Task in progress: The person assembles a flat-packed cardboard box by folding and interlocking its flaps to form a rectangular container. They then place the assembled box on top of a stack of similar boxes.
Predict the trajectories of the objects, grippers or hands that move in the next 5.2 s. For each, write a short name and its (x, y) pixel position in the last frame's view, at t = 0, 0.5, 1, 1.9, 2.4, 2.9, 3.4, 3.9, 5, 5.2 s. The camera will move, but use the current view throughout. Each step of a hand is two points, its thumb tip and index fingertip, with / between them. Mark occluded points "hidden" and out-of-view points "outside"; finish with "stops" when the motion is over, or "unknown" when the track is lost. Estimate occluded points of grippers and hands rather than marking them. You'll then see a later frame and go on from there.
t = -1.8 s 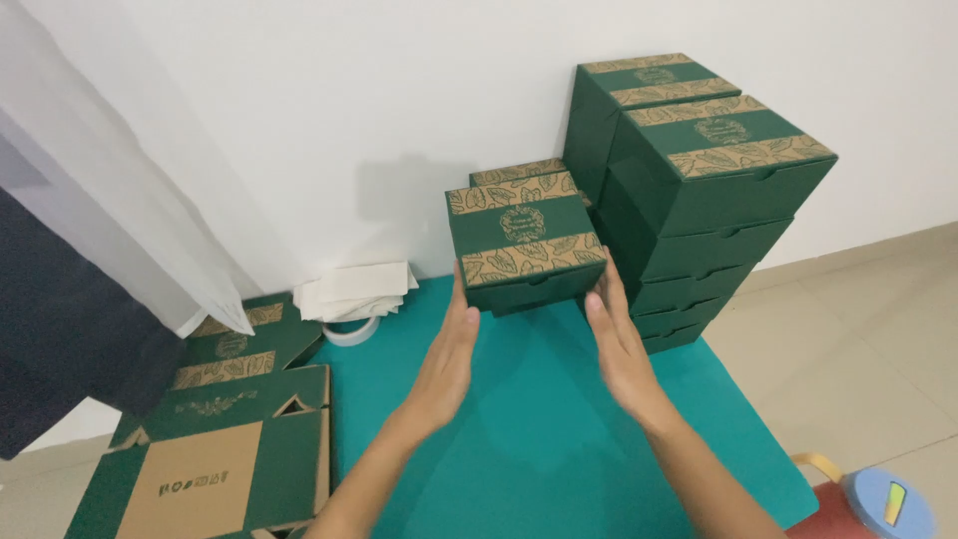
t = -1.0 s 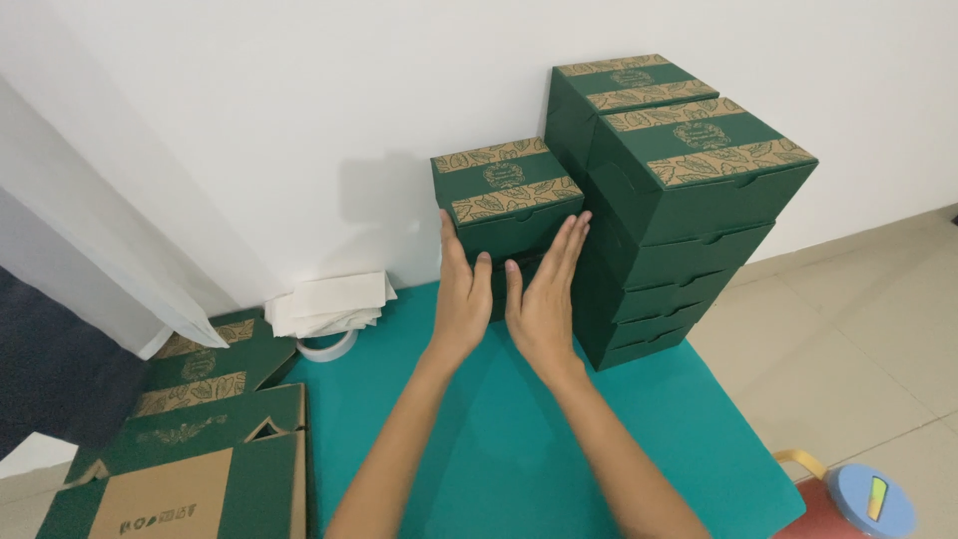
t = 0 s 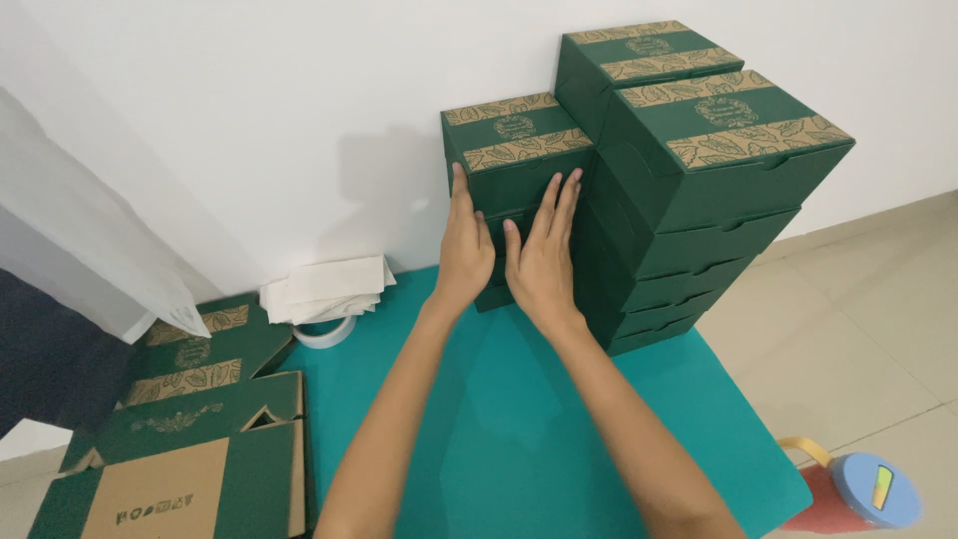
assembled green cardboard box: (516, 148) (517, 149) (508, 189) stops
flat green and brown cardboard box blank: (172, 457) (172, 457) (172, 457) (172, 457) (172, 457) (172, 457) (172, 457) (174, 477) (145, 476) (131, 490)
left hand: (474, 215)/(457, 165) (474, 215)/(459, 165) (432, 228)/(395, 185) outside outside outside outside outside outside outside
right hand: (511, 222)/(555, 175) (506, 223)/(552, 178) (498, 272)/(490, 255) outside/(451, 536) outside/(450, 538) stops

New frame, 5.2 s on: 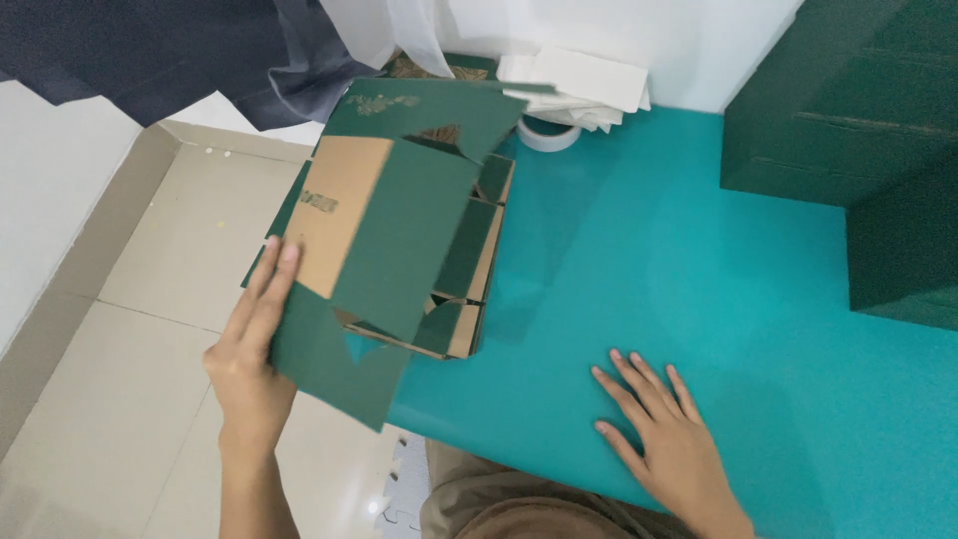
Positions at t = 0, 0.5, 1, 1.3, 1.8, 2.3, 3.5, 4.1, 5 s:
flat green and brown cardboard box blank: (367, 187) (516, 218) (643, 325) (641, 329) (641, 325) (640, 325) (635, 310) (638, 307) (641, 302)
left hand: (274, 309)/(293, 256) (498, 380)/(476, 352) (629, 475)/(632, 433) outside (586, 481)/(599, 409) (558, 432)/(582, 416) (583, 390)/(580, 358) (585, 393)/(582, 361) (601, 463)/(612, 405)
right hand: (598, 426)/(594, 369) (711, 414)/(713, 343) (742, 407)/(750, 353) (741, 411)/(744, 351) (626, 514)/(646, 410) (701, 478)/(654, 430) (673, 408)/(669, 377) (668, 409)/(655, 368) (630, 468)/(628, 420)

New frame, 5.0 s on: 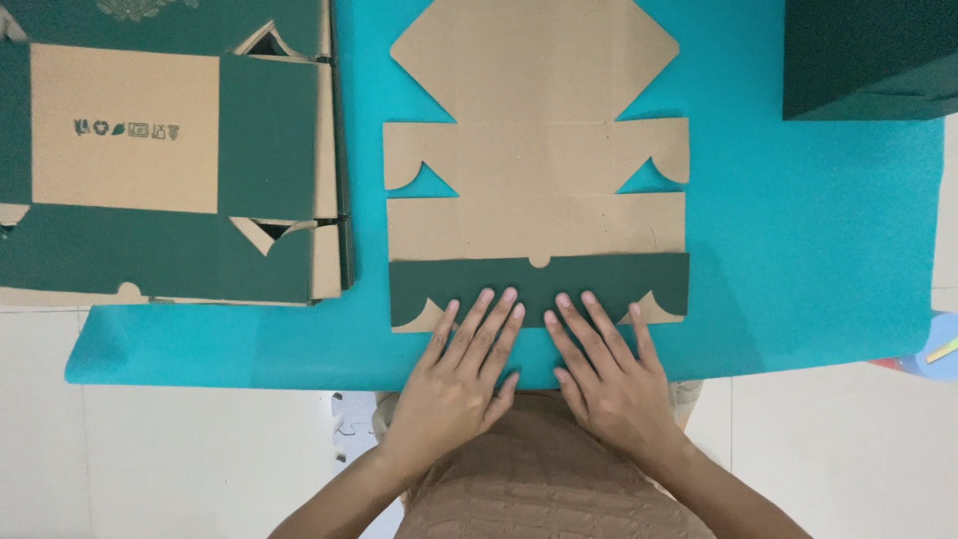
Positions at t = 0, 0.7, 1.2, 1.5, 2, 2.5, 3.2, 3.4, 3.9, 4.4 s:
flat green and brown cardboard box blank: (537, 177) (536, 172) (536, 209) (543, 235) (549, 185) stops
left hand: (523, 373)/(524, 309) (491, 336)/(492, 286) (508, 400)/(506, 311) (472, 392)/(499, 344) (485, 176)/(476, 180) (481, 174)/(487, 142) (524, 228)/(515, 159) (532, 248)/(522, 165) (528, 251)/(521, 167) (530, 303)/(508, 178)
right hand: (555, 368)/(546, 317) (595, 328)/(597, 321) (560, 403)/(575, 305) (667, 384)/(597, 344) (640, 183)/(661, 189) (614, 186)/(578, 143) (596, 212)/(571, 153) (554, 239)/(556, 156) (533, 245)/(536, 164) (543, 290)/(551, 192)

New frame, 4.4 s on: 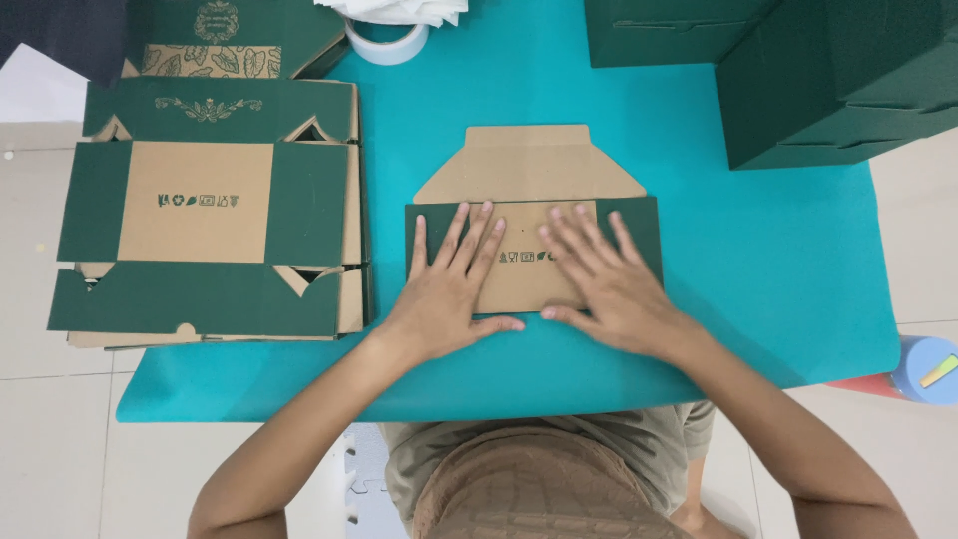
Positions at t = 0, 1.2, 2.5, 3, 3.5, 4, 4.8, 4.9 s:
flat green and brown cardboard box blank: (531, 229) (525, 244) (520, 247) stops
left hand: (526, 328)/(502, 223) (549, 270)/(542, 191) stops
right hand: (538, 316)/(539, 232) (533, 346)/(547, 291) (615, 253)/(602, 211) (605, 259)/(593, 225) (592, 243)/(591, 190) (590, 269)/(596, 212) (586, 308)/(595, 245) (589, 323)/(595, 261)

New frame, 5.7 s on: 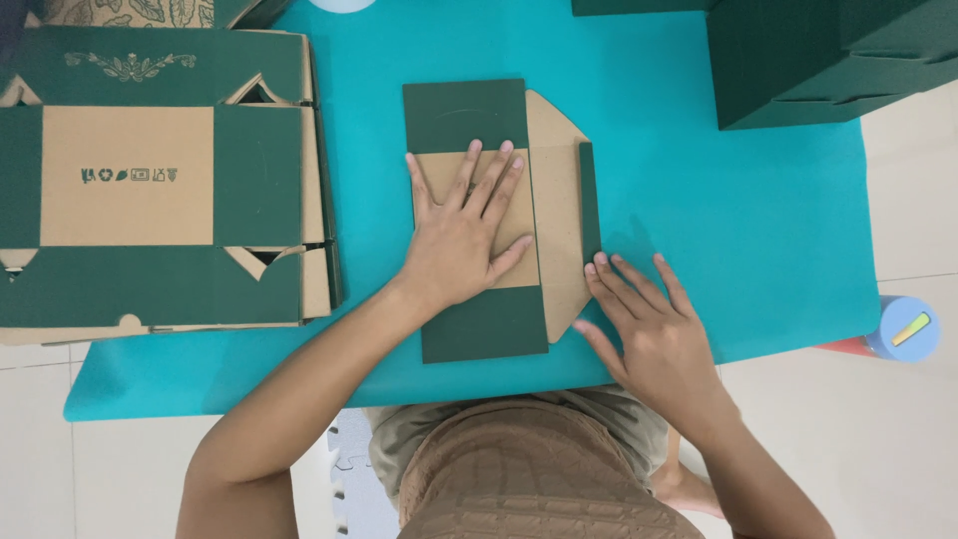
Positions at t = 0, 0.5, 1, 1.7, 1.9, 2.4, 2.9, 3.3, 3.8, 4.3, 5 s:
flat green and brown cardboard box blank: (498, 220) (498, 219) (506, 211) (530, 240) (522, 238) (535, 246) (523, 230) (523, 203) stops
left hand: (531, 240)/(522, 161) (528, 231)/(511, 153) (534, 220)/(491, 133) (498, 286)/(516, 269) (488, 294)/(516, 269) (522, 435)/(540, 326) (477, 227)/(485, 194) (472, 168)/(442, 107) (418, 170)/(385, 112) (547, 291)/(510, 192) (536, 301)/(514, 210)
right hand: (576, 323)/(585, 275) (596, 232)/(617, 196) (608, 210)/(591, 187) (529, 367)/(495, 319) (520, 331)/(494, 307) (557, 357)/(529, 332) (584, 203)/(582, 184) (538, 96)/(541, 98) (546, 101)/(553, 89) (543, 117)/(557, 77) (542, 259)/(539, 215)

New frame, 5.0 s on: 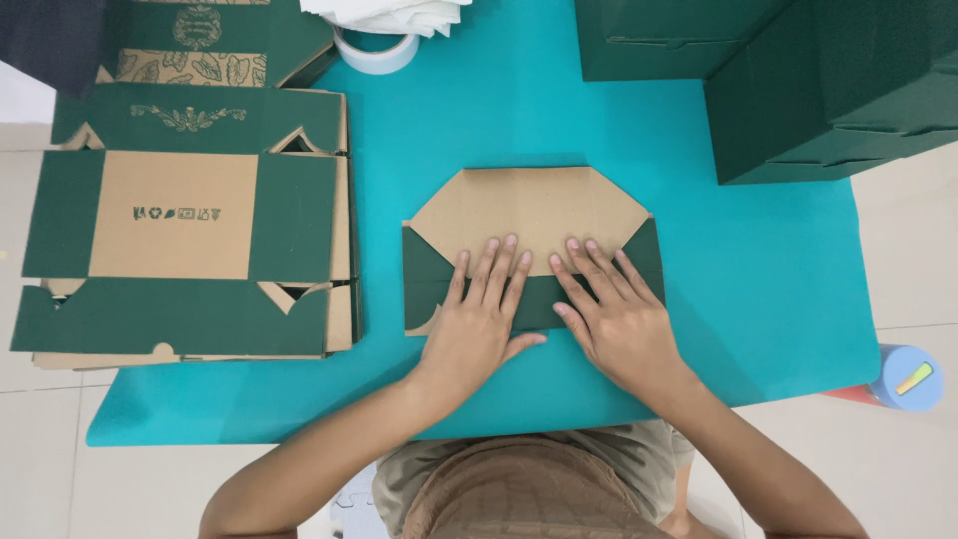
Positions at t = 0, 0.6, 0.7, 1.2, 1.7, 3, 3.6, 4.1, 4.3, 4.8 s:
left hand: (545, 344)/(526, 257) (550, 345)/(529, 266) (547, 344)/(529, 266) (539, 340)/(502, 258) (519, 263)/(508, 241) (552, 271)/(563, 230) (563, 277)/(562, 229) stops
right hand: (552, 304)/(550, 263) (542, 307)/(534, 274) (552, 305)/(541, 269) (578, 293)/(577, 259) (587, 254)/(588, 248) (615, 229)/(586, 211) (613, 230)/(584, 201) (634, 255)/(588, 237) (635, 266)/(586, 241) (616, 296)/(591, 269)

